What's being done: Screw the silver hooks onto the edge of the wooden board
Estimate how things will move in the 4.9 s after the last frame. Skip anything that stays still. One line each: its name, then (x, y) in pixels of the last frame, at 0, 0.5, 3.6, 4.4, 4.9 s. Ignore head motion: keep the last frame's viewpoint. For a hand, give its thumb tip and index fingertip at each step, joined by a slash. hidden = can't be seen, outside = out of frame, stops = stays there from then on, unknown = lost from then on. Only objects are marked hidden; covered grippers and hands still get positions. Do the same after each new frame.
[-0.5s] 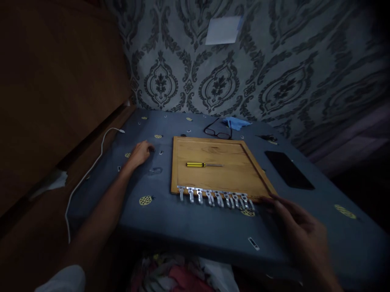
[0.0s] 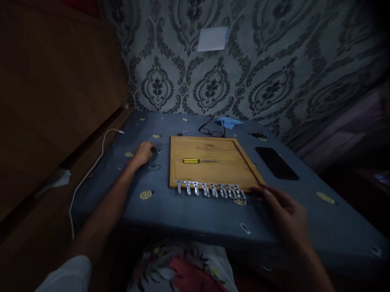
right hand: (259, 188)/(256, 184) (259, 187)/(256, 185) (261, 192)/(254, 188) (261, 199)/(255, 190) (228, 193)/(221, 185)

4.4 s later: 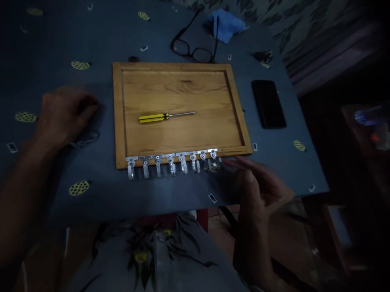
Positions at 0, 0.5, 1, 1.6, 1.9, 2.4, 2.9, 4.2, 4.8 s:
yellow and black screwdriver: (165, 117) (165, 117) (165, 117) (150, 116) (208, 78) (283, 88) (289, 88) (278, 89) (279, 90)
left hand: (98, 100)/(96, 103) (92, 103)/(94, 103) (91, 100)/(90, 98) (155, 151)/(153, 147) (175, 164)/(170, 162) (173, 162)/(170, 159) (176, 161)/(172, 162) stops
right hand: (242, 169)/(236, 157) (199, 178)/(189, 170) (197, 135)/(190, 133) (156, 120)/(152, 120) (198, 82)/(197, 81) (304, 81)/(271, 96) (300, 86)/(276, 102) (274, 91)/(273, 102) (276, 92)/(272, 109)

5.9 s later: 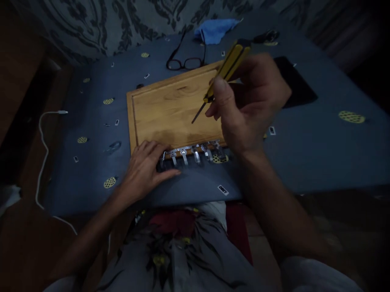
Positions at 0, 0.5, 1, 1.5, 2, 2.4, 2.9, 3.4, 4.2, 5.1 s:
yellow and black screwdriver: (221, 78) (206, 107) (173, 130) (171, 135) (172, 138) (174, 138) (177, 139) (174, 141) (154, 140) (172, 135)
left hand: (181, 169)/(171, 148) (180, 168)/(171, 154) stops
right hand: (212, 78)/(219, 87) (204, 102)/(208, 101) (170, 131)/(175, 129) (168, 136)/(174, 133) (170, 141)/(173, 135) (171, 138)/(177, 134) (173, 143)/(177, 137) (168, 146)/(176, 141) (138, 151)/(161, 140) (158, 132)/(177, 131)

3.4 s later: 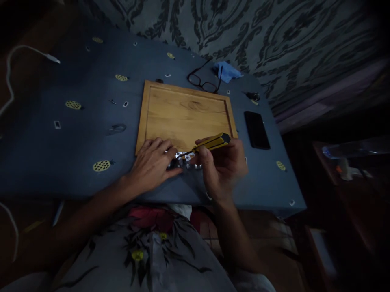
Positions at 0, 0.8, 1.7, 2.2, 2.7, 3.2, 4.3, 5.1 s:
yellow and black screwdriver: (205, 145) (201, 139) (218, 141) (215, 142) (207, 143) (199, 139) (192, 130) (210, 135)
right hand: (196, 147)/(208, 146) (188, 145)/(199, 141) (212, 134)/(218, 138) (210, 137)/(214, 139) (198, 144)/(199, 134) (184, 143)/(197, 142) (177, 126)/(187, 130) (209, 127)/(211, 134)

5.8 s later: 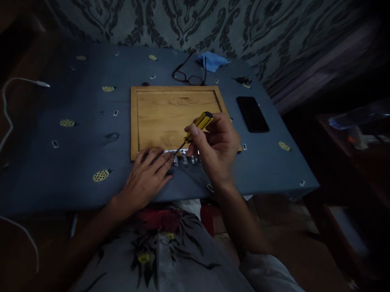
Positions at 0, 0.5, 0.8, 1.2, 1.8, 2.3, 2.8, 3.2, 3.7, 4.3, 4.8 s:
yellow and black screwdriver: (194, 131) (192, 132) (202, 132) (197, 133) (178, 136) (180, 132) (179, 134) (182, 134) (205, 131) (198, 134) (198, 134)
right hand: (186, 124)/(197, 127) (184, 125)/(188, 123) (196, 123)/(199, 122) (190, 127)/(193, 126) (167, 141)/(174, 139) (165, 135)/(172, 127) (164, 140)/(176, 136) (164, 139)/(183, 139) (199, 122)/(206, 130) (186, 130)/(197, 135) (187, 128)/(198, 132)

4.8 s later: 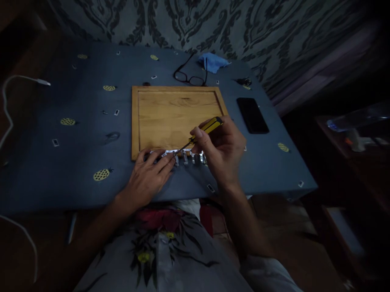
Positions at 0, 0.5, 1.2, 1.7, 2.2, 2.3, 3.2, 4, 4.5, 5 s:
yellow and black screwdriver: (200, 134) (189, 137) (186, 134) (186, 137) (199, 134) (198, 135) (192, 138) (184, 137) (202, 135) (195, 137)
right hand: (190, 128)/(200, 132) (171, 141)/(188, 143) (168, 139)/(185, 138) (169, 141)/(184, 142) (187, 131)/(196, 139) (185, 131)/(194, 138) (178, 142)/(184, 143) (169, 141)/(183, 145) (190, 132)/(198, 138) (181, 138)/(192, 142)

